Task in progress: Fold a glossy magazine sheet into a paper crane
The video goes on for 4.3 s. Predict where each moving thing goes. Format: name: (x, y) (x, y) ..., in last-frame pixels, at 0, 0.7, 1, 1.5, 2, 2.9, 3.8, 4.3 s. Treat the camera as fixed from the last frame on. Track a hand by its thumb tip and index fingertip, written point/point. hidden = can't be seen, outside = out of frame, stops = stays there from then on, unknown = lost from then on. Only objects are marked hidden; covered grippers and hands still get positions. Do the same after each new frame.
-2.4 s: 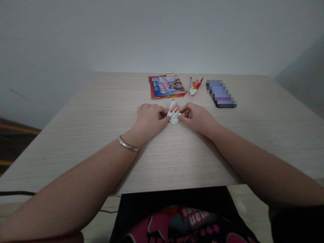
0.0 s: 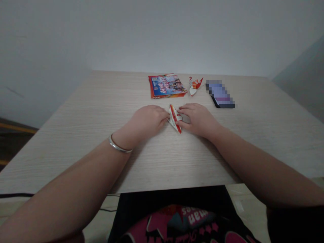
left hand: (167, 120)/(167, 121) (169, 122)/(167, 111) (164, 119)/(166, 115) (165, 115)/(170, 113) (167, 122)/(170, 121) (165, 118)/(161, 117) (165, 119)/(169, 112) (167, 121)/(168, 114)
right hand: (176, 122)/(177, 114) (176, 127)/(171, 114) (178, 124)/(172, 114) (182, 116)/(179, 116) (180, 121)/(173, 119) (178, 124)/(172, 126) (176, 121)/(174, 113) (177, 120)/(174, 115)

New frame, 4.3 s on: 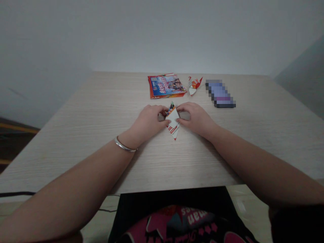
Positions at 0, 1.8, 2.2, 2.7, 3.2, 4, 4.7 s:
folded white and red magazine sheet: (173, 120) (174, 122) (176, 122) (180, 121) (182, 120) (182, 115) (180, 116)
left hand: (167, 121)/(169, 114) (168, 124)/(169, 125) (173, 126)/(171, 126) (173, 116)/(171, 116) (173, 124)/(174, 122) (183, 136)/(178, 115) (172, 126)/(172, 116)
right hand: (178, 120)/(175, 114) (177, 132)/(178, 123) (176, 134)/(177, 115) (183, 129)/(177, 115) (188, 123)/(178, 115) (186, 130)/(179, 113) (190, 120)/(180, 115)

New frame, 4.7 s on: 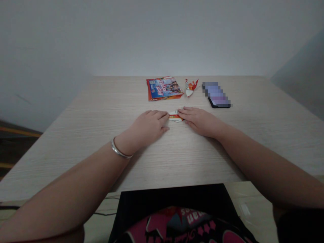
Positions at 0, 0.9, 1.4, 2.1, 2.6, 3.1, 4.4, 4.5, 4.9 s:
left hand: (168, 126)/(168, 117) (168, 121)/(167, 120) (173, 126)/(176, 123) (172, 127)/(173, 127) (174, 128)/(171, 127) (173, 127)/(171, 127) stops
right hand: (184, 121)/(176, 116) (186, 121)/(180, 122) (196, 118)/(194, 122) (181, 125)/(179, 126) (182, 126)/(182, 128) (178, 127)/(177, 127) (178, 123)/(181, 127) stops

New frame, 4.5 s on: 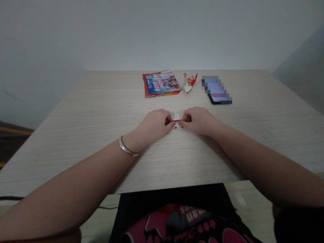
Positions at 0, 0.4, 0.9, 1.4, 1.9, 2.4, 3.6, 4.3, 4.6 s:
left hand: (172, 123)/(169, 126) (173, 121)/(169, 125) (173, 122)/(171, 123) (175, 125)/(176, 123) (175, 128)/(175, 123) (171, 128)/(166, 125) (176, 130)/(176, 124) (178, 132)/(177, 123) (177, 130)/(172, 126)
right hand: (180, 122)/(183, 125) (179, 122)/(183, 125) (179, 122)/(184, 124) (183, 116)/(188, 120) (184, 116)/(188, 120) (184, 116)/(188, 119) (189, 120)/(185, 123) (191, 121)/(187, 122) (192, 121)/(188, 122)

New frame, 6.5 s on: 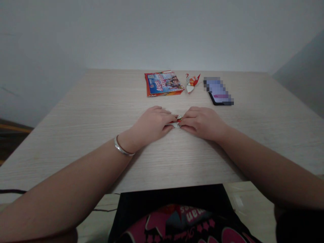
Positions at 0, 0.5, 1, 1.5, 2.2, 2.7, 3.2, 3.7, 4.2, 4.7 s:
left hand: (173, 125)/(174, 123) (174, 128)/(173, 130) (175, 125)/(173, 127) (175, 126)/(174, 127) (174, 125)/(174, 126) (172, 128)/(174, 129) (171, 131)/(171, 128) (173, 132)/(175, 130) (174, 133)/(177, 129) (175, 132)/(175, 131)
right hand: (181, 126)/(180, 126) (181, 125)/(180, 125) (182, 123)/(179, 125) (180, 124)/(178, 127) (182, 124)/(185, 127) (181, 124)/(186, 127) (182, 125)/(186, 127) (181, 123)/(187, 128) (182, 122)/(187, 126) (182, 122)/(187, 125)

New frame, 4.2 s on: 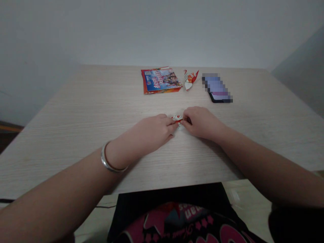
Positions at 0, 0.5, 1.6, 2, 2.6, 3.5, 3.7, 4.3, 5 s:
right hand: (181, 121)/(187, 125) (181, 121)/(186, 124) (183, 121)/(187, 121) (187, 121)/(190, 120) (188, 121)/(187, 112) (183, 124)/(181, 120) (181, 121)/(183, 117) (184, 122)/(183, 123) (184, 126)/(181, 127)

